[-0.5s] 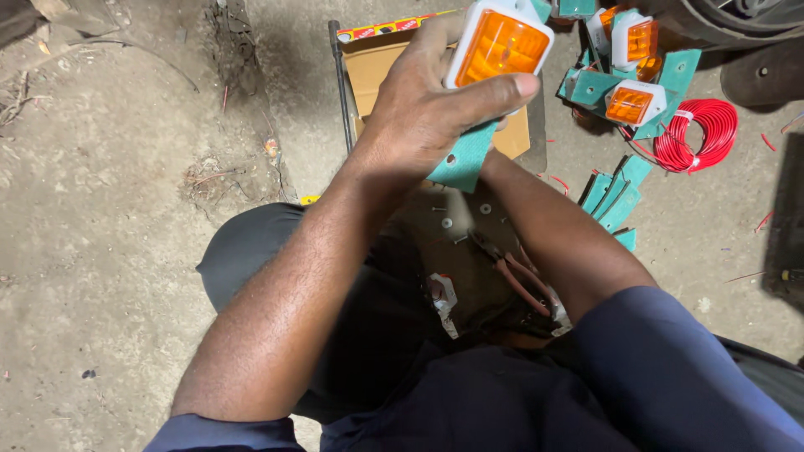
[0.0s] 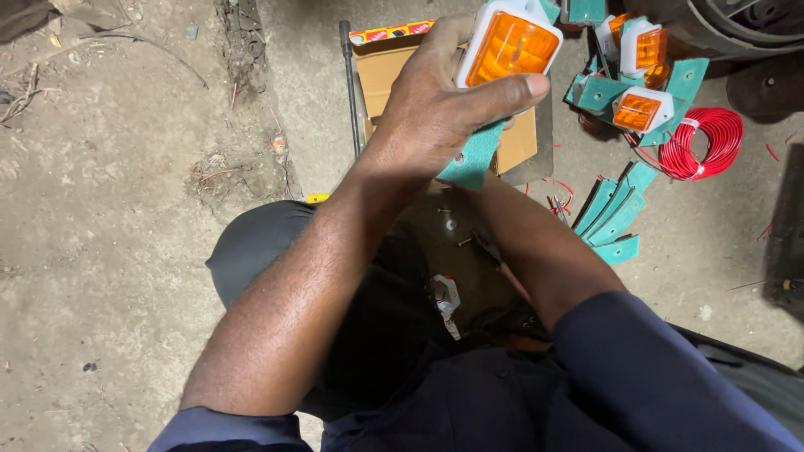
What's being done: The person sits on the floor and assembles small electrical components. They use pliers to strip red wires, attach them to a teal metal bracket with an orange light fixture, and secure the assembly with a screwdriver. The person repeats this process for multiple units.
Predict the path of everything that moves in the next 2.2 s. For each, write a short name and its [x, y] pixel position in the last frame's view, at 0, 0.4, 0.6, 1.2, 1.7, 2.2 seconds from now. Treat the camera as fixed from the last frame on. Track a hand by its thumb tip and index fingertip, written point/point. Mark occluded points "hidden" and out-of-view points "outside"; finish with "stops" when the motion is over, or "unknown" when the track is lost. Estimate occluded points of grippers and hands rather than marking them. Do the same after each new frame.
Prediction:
orange light fixture on teal bracket: [501, 70] [494, 64] [493, 63] [485, 58] [487, 70] [462, 88]
open cardboard box of hardware: [442, 107] [442, 107] [442, 107] [442, 107] [438, 112] [414, 107]
left hand: [540, 88]/[508, 24] [529, 84]/[509, 15] [530, 81]/[507, 14] [520, 71]/[487, 10] [517, 85]/[492, 30] [492, 101]/[466, 47]
right hand: [426, 88]/[437, 86] [427, 118]/[417, 108] [426, 120]/[415, 107] [426, 91]/[402, 92] [455, 177]/[445, 187] [436, 148]/[440, 165]

